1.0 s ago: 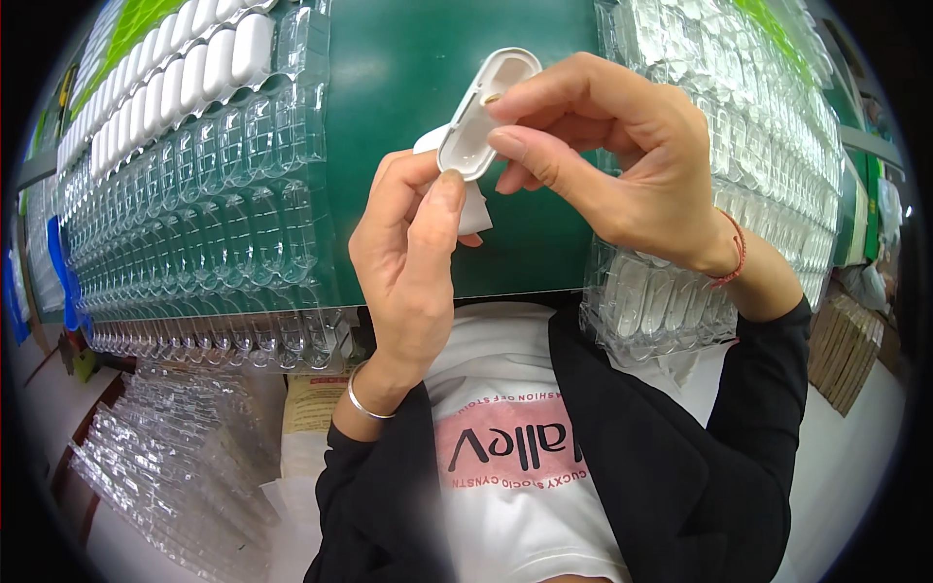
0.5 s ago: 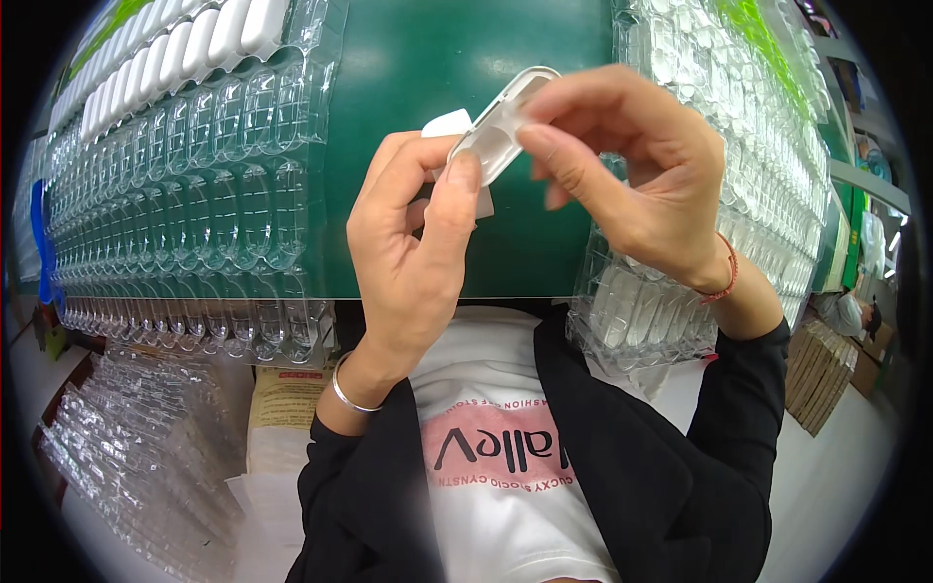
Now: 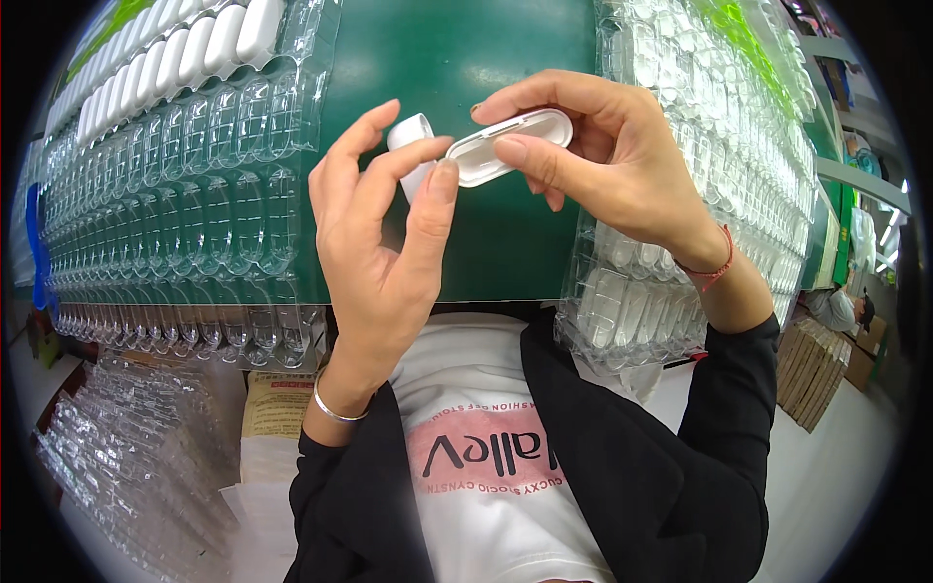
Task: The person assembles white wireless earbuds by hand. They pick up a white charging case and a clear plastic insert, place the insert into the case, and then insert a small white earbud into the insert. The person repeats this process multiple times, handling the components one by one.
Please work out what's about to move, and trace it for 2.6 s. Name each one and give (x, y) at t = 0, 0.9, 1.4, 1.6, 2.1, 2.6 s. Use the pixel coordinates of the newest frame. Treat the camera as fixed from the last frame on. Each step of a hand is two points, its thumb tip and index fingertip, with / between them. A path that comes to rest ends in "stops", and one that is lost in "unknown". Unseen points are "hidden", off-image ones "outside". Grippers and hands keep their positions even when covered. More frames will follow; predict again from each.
white oval charging case lid: (507, 146) (529, 119) (519, 125) (528, 135) (515, 130) (500, 143)
white charging case body: (418, 157) (418, 157) (418, 157) (429, 159) (428, 171) (449, 173)
left hand: (449, 173)/(435, 147) (490, 117)/(495, 102) (517, 178)/(498, 134) (450, 209)/(394, 129) (469, 205)/(410, 107) (456, 200)/(414, 114)
right hand: (506, 145)/(487, 126) (525, 127)/(521, 129) (544, 121)/(503, 113) (535, 109)/(496, 109) (514, 127)/(467, 74) (503, 156)/(460, 81)

